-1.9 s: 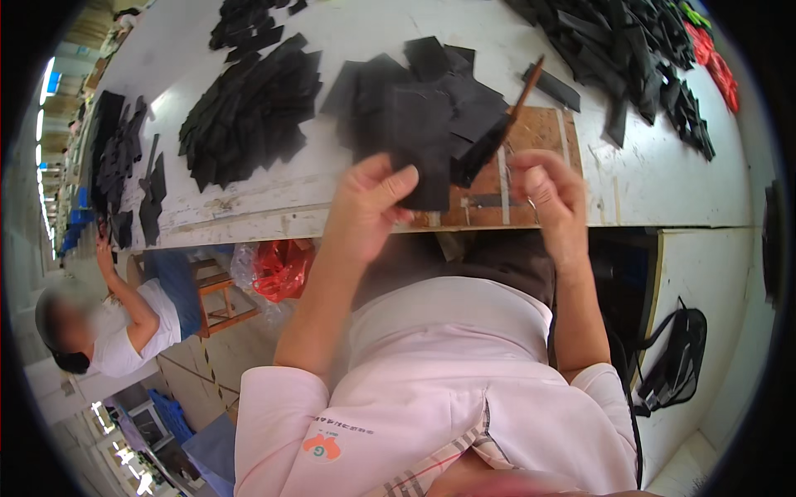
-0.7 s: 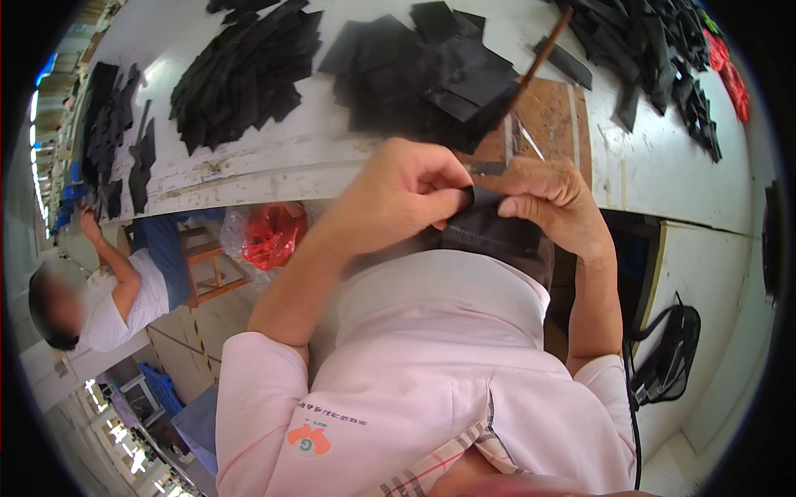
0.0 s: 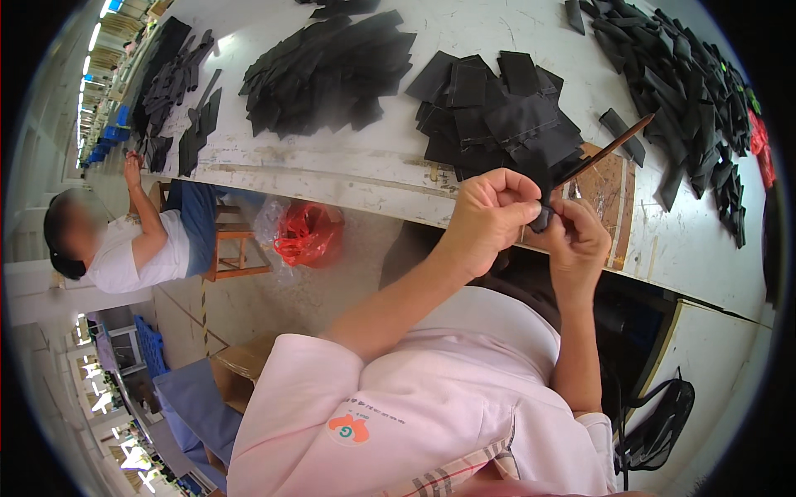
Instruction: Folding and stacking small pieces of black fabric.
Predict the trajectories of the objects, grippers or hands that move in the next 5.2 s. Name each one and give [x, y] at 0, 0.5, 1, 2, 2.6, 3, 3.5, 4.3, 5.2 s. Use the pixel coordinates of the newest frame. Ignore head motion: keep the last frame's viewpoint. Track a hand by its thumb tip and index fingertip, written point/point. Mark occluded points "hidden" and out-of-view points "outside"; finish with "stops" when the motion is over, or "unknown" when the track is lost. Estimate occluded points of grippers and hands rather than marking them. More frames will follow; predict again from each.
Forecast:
black fabric piece: [541, 216] [535, 223] [581, 211] [598, 136] [621, 145] [593, 144] [595, 136] [583, 127] [584, 132]
left hand: [528, 206]/[527, 190] [518, 212]/[523, 197] [574, 186]/[581, 177] [570, 118]/[584, 106] [601, 143]/[605, 133] [579, 148]/[568, 141] [619, 136]/[619, 125] [557, 82]/[578, 88] [588, 93]/[599, 95]
right hand: [550, 215]/[552, 209] [554, 213]/[550, 224] [598, 198]/[600, 209] [617, 114]/[607, 142] [645, 130]/[627, 142] [578, 170]/[594, 177] [580, 168]/[593, 174] [568, 161]/[589, 174] [563, 171]/[585, 183]

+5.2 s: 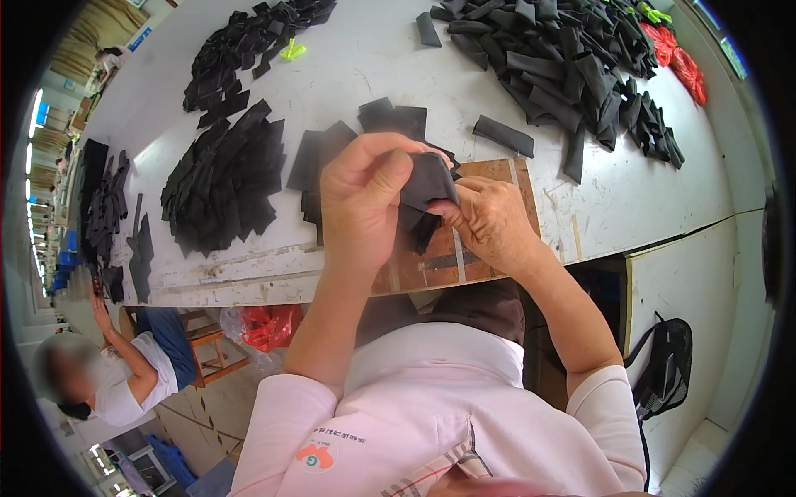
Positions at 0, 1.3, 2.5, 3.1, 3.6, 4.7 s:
black fabric piece: hidden hidden [445, 267] [440, 264] [443, 261] [431, 257]
left hand: [401, 156]/[417, 148] [404, 204]/[407, 202] [411, 282]/[412, 276] [421, 267]/[425, 269] [419, 268]/[424, 261] [415, 257]/[415, 245]
right hand: [430, 219]/[460, 217] [510, 178]/[485, 203] [437, 278]/[433, 270] [465, 274]/[460, 264] [457, 273]/[462, 271] [444, 255]/[437, 254]

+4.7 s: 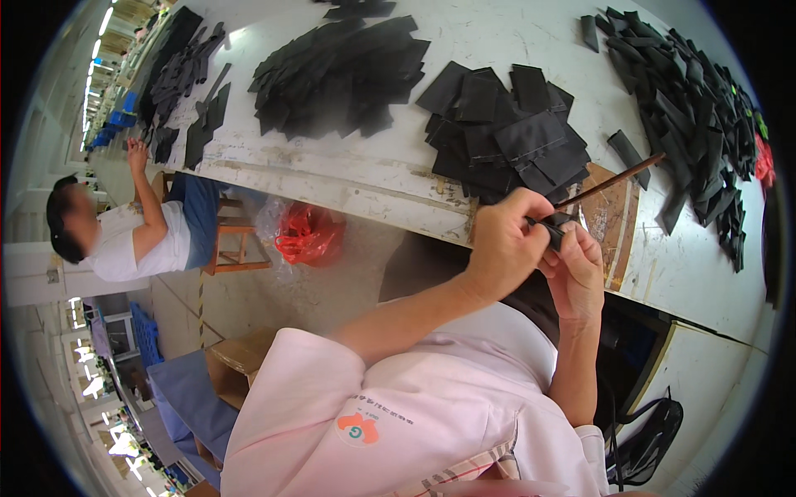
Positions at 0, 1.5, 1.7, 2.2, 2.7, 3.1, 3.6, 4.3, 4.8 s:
black fabric piece: [553, 229] [611, 173] [635, 178] [631, 183] [612, 161] [622, 167] [613, 176] [599, 163] hidden
left hand: [536, 222]/[543, 210] [598, 170]/[594, 142] [617, 163]/[627, 142] [621, 164]/[620, 156] [619, 152]/[621, 136] [626, 186]/[630, 176] [636, 193]/[639, 184] [585, 121]/[599, 129] [523, 79]/[504, 67]
right hand: [568, 232]/[558, 229] [619, 154]/[601, 176] [641, 165]/[620, 172] [595, 200]/[613, 189] [588, 188]/[603, 199] [593, 184]/[597, 191] [583, 197]/[586, 206] [580, 192]/[597, 205] [685, 175]/[642, 178]

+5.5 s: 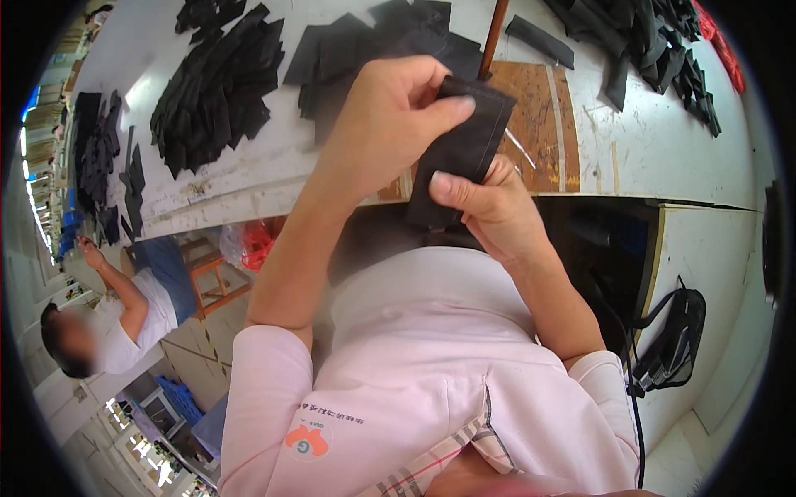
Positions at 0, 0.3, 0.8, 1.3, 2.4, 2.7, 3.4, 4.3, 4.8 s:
black fabric piece: [461, 149] [517, 136] [510, 129] [501, 123] [434, 158] [438, 168] [449, 199] outside [488, 61]
left hand: [472, 104]/[462, 101] [441, 173]/[434, 139] [462, 194]/[450, 171] [461, 198]/[452, 175] [420, 169]/[419, 158] [430, 172]/[424, 141] [420, 195]/[430, 160] outside [462, 60]/[453, 43]
right hand: [436, 184]/[423, 169] [483, 147]/[466, 146] [483, 131]/[467, 149] [480, 130]/[464, 150] [448, 176]/[448, 167] [462, 172]/[462, 163] [469, 163]/[464, 179] outside/[513, 19] [491, 52]/[484, 78]

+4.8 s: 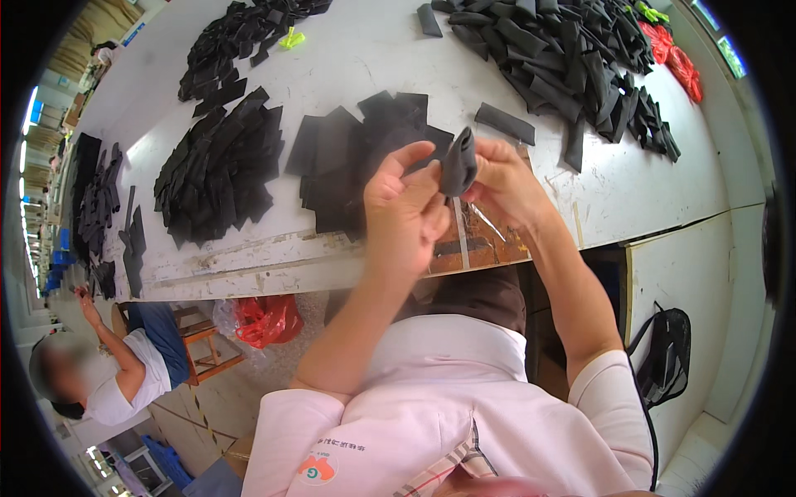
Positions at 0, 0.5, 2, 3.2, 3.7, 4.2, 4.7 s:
black fabric piece: [301, 145] [301, 145] [301, 145] [283, 136] [433, 234] [441, 232] [427, 245]
left hand: [437, 163]/[429, 146] [434, 172]/[437, 156] [461, 143]/[466, 123] [275, 149]/[271, 146] [406, 247]/[399, 239] [405, 240]/[403, 240] [410, 238]/[411, 237]
right hand: [460, 151]/[455, 173] [455, 146]/[450, 174] [453, 190]/[475, 193] [450, 217]/[446, 235] [416, 239]/[420, 243] [427, 241]/[449, 240] [446, 253]/[450, 242]

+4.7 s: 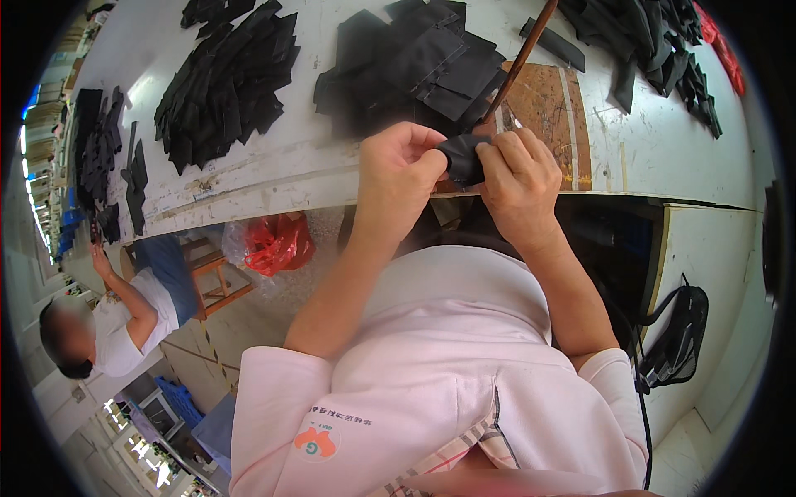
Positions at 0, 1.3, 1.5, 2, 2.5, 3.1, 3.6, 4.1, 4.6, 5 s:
black fabric piece: [463, 159] [470, 146] [479, 189] [529, 82] [510, 52] [531, 58] [498, 35] [540, 53] [494, 49] hidden
left hand: [446, 146]/[446, 145] [454, 147]/[449, 116] [458, 227]/[504, 161] [502, 65]/[495, 45] [469, 54]/[488, 42] [518, 55]/[516, 26] [531, 48]/[534, 26] [532, 27]/[540, 14] [464, 14]/[475, 4] [355, 57]/[355, 32]
right hand: [484, 171]/[492, 156] [487, 130]/[481, 135] [503, 150]/[496, 153] [549, 49]/[547, 82] [527, 41]/[513, 65] [515, 55]/[506, 80] [496, 89]/[529, 98] [502, 90]/[524, 103] [491, 108]/[520, 123] [639, 11]/[588, 20]

